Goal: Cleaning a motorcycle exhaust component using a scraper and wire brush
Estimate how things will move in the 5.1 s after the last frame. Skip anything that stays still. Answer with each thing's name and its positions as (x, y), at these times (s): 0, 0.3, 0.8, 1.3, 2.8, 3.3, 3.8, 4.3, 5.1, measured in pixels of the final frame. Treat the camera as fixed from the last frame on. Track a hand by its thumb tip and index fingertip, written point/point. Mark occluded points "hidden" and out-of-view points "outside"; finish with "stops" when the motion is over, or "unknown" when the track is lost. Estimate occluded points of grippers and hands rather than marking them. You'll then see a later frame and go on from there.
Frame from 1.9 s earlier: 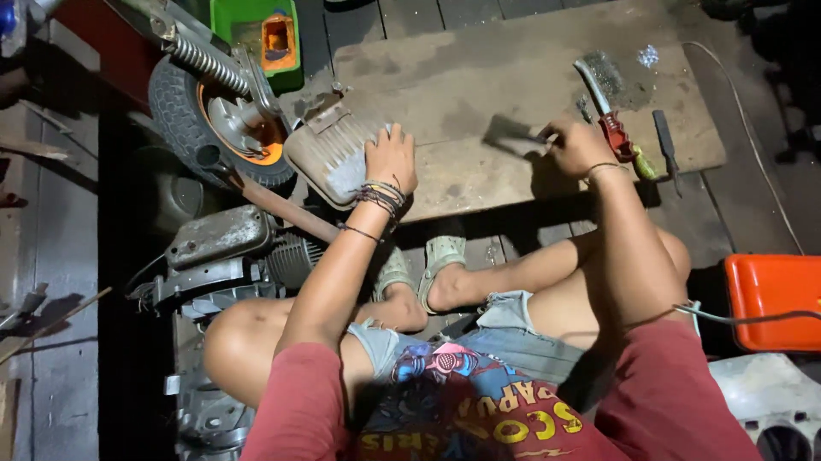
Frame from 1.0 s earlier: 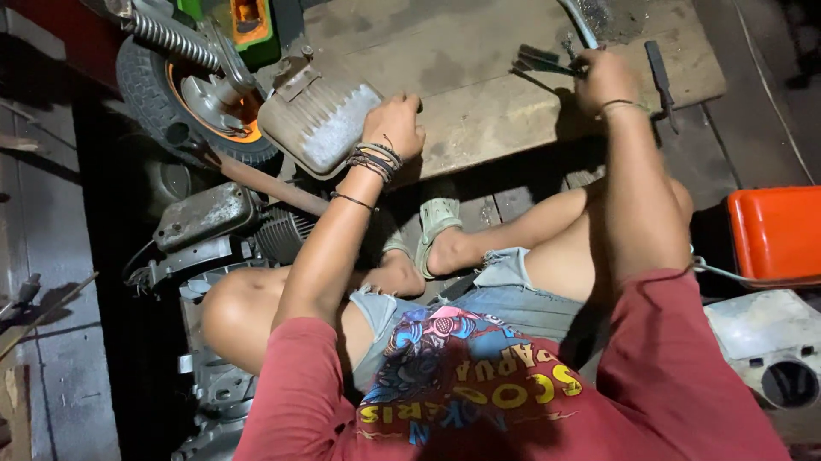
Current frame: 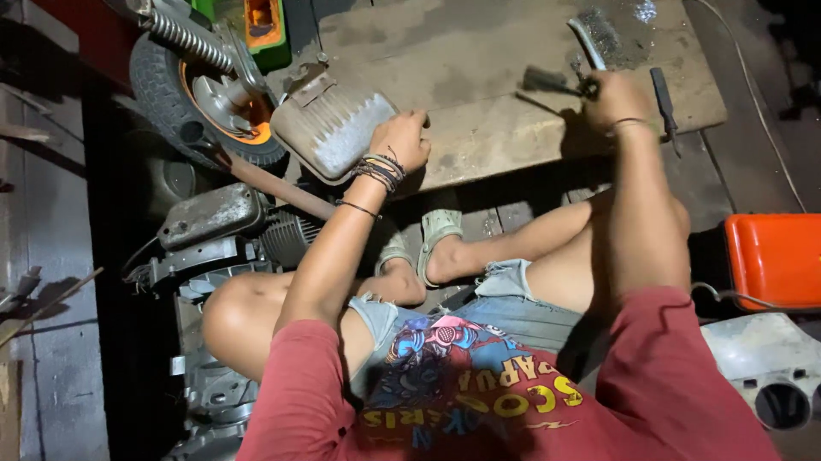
small dark-bristled hand brush: (555, 82) (534, 112) (521, 116) (554, 94) (503, 88) (496, 79) (488, 86) (476, 88) (465, 140)
left hand: (422, 142)/(423, 123) (430, 142)/(427, 124) (430, 144)/(427, 125) (434, 143)/(428, 125) (406, 129)/(402, 115) (393, 119)/(383, 102) (389, 124)/(377, 103) stops
right hand: (592, 110)/(581, 86) (574, 111)/(565, 109) (559, 122)/(547, 116) (590, 104)/(581, 98) (518, 123)/(519, 111) (511, 115)/(512, 97) (508, 119)/(504, 98) (493, 120)/(491, 114) (502, 138)/(493, 130)

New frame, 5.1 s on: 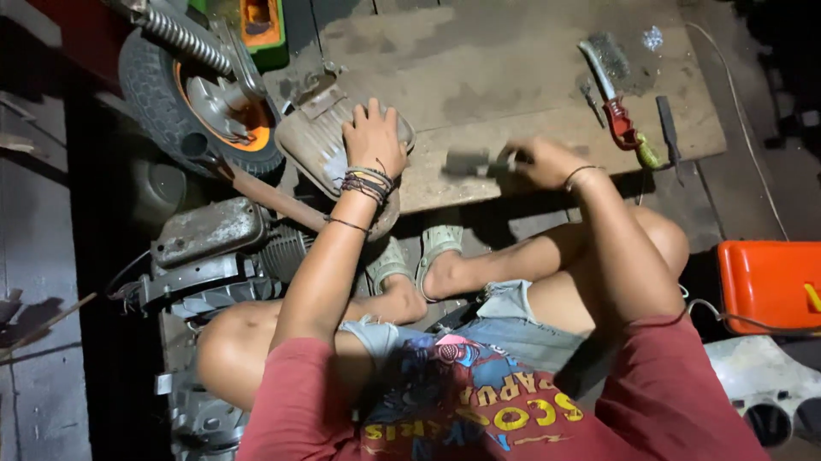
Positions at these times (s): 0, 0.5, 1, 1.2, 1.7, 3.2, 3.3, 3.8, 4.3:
small dark-bristled hand brush: (477, 161) (473, 149) (474, 134) (436, 173) (435, 177) (523, 100) (494, 150) (520, 137) (526, 161)
left hand: (402, 146)/(390, 120) (401, 147)/(390, 123) (399, 147)/(390, 125) (399, 144)/(390, 125) (403, 142)/(391, 123) (407, 133)/(399, 110) (415, 133)/(407, 112) (447, 144)/(438, 120) (454, 171)/(448, 153)
right hand: (516, 162)/(506, 153) (510, 156)/(505, 142) (501, 151)/(498, 136) (471, 175)/(463, 163) (465, 182)/(458, 171) (549, 133)/(543, 118) (533, 158)/(523, 144) (556, 149)/(546, 137) (563, 158)/(557, 148)

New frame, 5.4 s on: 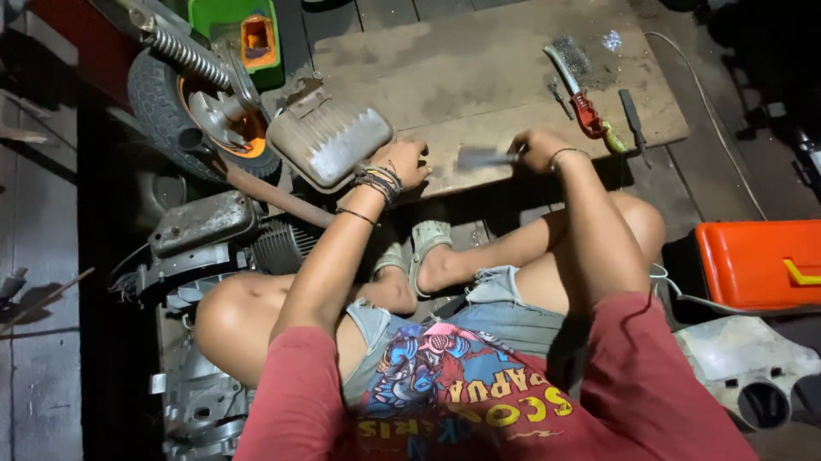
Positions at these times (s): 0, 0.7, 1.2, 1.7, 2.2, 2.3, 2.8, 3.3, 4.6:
small dark-bristled hand brush: (489, 158) (541, 94) (506, 112) (502, 109) (499, 100) (460, 129) (481, 97) (479, 95) (419, 116)
left hand: (428, 168)/(423, 156) (427, 166)/(418, 148) (430, 166)/(425, 151) (425, 160)/(417, 153) (407, 139)/(399, 139) (401, 135)/(397, 133) (400, 126)/(396, 118) (386, 128)/(374, 119) (405, 107)/(395, 110)
right hand: (517, 159)/(512, 156) (566, 116)/(562, 111) (530, 135)/(533, 117) (520, 133)/(517, 131) (524, 134)/(518, 122) (496, 149)/(487, 137) (495, 127)/(496, 123) (492, 119)/(494, 115) (426, 138)/(437, 140)

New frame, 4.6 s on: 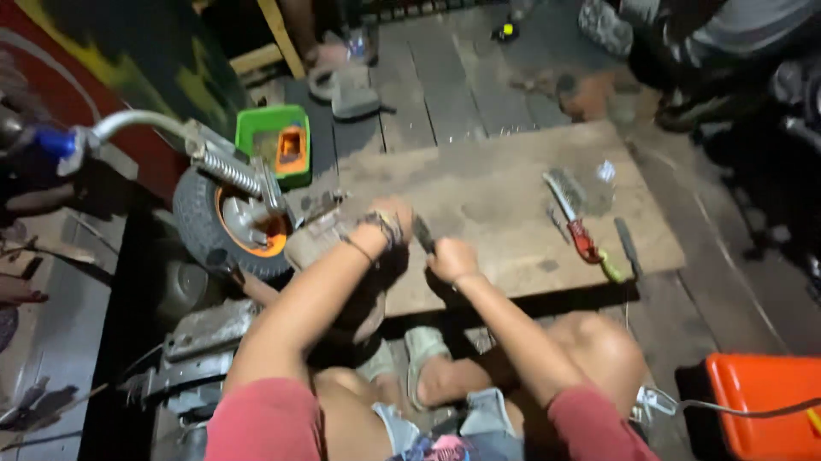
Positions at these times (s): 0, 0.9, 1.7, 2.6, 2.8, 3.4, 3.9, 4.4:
small dark-bristled hand brush: (423, 236) (428, 232) (430, 246) (474, 238) (473, 236) (487, 203) (474, 207) (457, 207)
left hand: (411, 226)/(403, 227) (411, 226)/(407, 223) (411, 228)/(406, 219) (422, 233)/(420, 224) (425, 235)/(422, 227) (416, 229)/(412, 220) (406, 218)/(403, 212) (396, 206)/(390, 196)
right hand: (429, 257)/(440, 256) (437, 252)/(442, 248) (451, 263)/(453, 259) (494, 263)/(496, 258) (492, 258)/(488, 247) (485, 227)/(491, 219) (471, 228)/(480, 228) (459, 230)/(463, 223)

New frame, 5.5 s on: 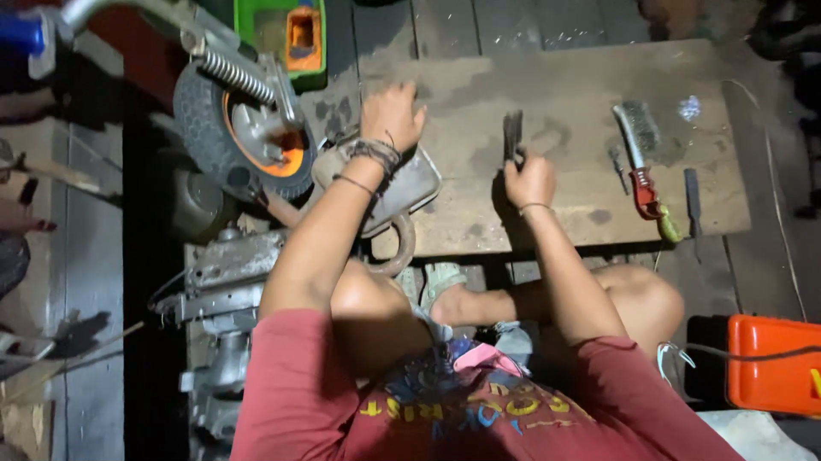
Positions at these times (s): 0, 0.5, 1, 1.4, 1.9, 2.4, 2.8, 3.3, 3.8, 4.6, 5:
small dark-bristled hand brush: (513, 138) (493, 113) (513, 128) (486, 151) (483, 169) (495, 145) (432, 146) (425, 141) (449, 100) (392, 95) (431, 60)
left hand: (424, 110)/(412, 101) (408, 98)/(398, 90) (424, 106)/(414, 93) (423, 119)/(413, 107) (435, 130)/(428, 117) (432, 131)/(427, 118) (421, 115)/(410, 101) (411, 106)/(400, 95) (405, 111)/(392, 101) (389, 99)/(376, 90) (392, 97)/(378, 90)
right hand: (503, 165)/(513, 161) (490, 140)/(495, 138) (508, 153)/(514, 147) (486, 174)/(496, 172) (492, 195)/(495, 185) (489, 172)/(497, 167) (441, 161)/(441, 150) (431, 154)/(431, 145) (459, 126)/(463, 121) (402, 108)/(414, 112) (439, 91)/(439, 88)

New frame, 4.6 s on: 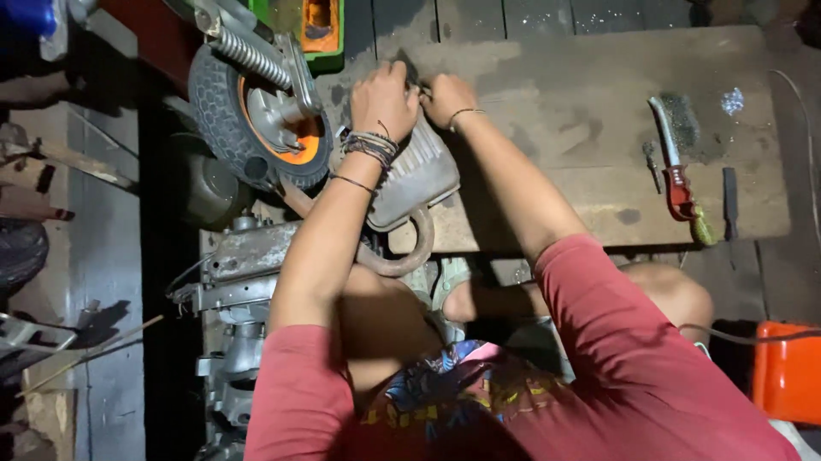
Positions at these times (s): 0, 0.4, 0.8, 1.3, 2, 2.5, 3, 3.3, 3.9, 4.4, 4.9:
small dark-bristled hand brush: (416, 82) (459, 45) (536, 56) (468, 93) (555, 92) (495, 115) (475, 125) (465, 140) (469, 156) (484, 169) (495, 164)
left hand: (415, 88)/(402, 78) (419, 86)/(405, 79) (417, 89)/(403, 80) (419, 95)/(404, 86) (438, 108)/(425, 97) (449, 104)/(437, 94) (449, 101)/(435, 92) (453, 102)/(439, 94) (453, 110)/(443, 98) (491, 115)/(470, 117) (480, 120)/(461, 127)
right hand: (426, 96)/(439, 100) (466, 79)/(466, 76) (527, 80)/(535, 84) (484, 115)/(494, 119) (542, 121)/(550, 125) (504, 141)/(514, 142) (495, 146)/(493, 141) (487, 154)/(476, 146) (485, 176)/(492, 175) (503, 186)/(504, 182) (516, 187)/(519, 179)

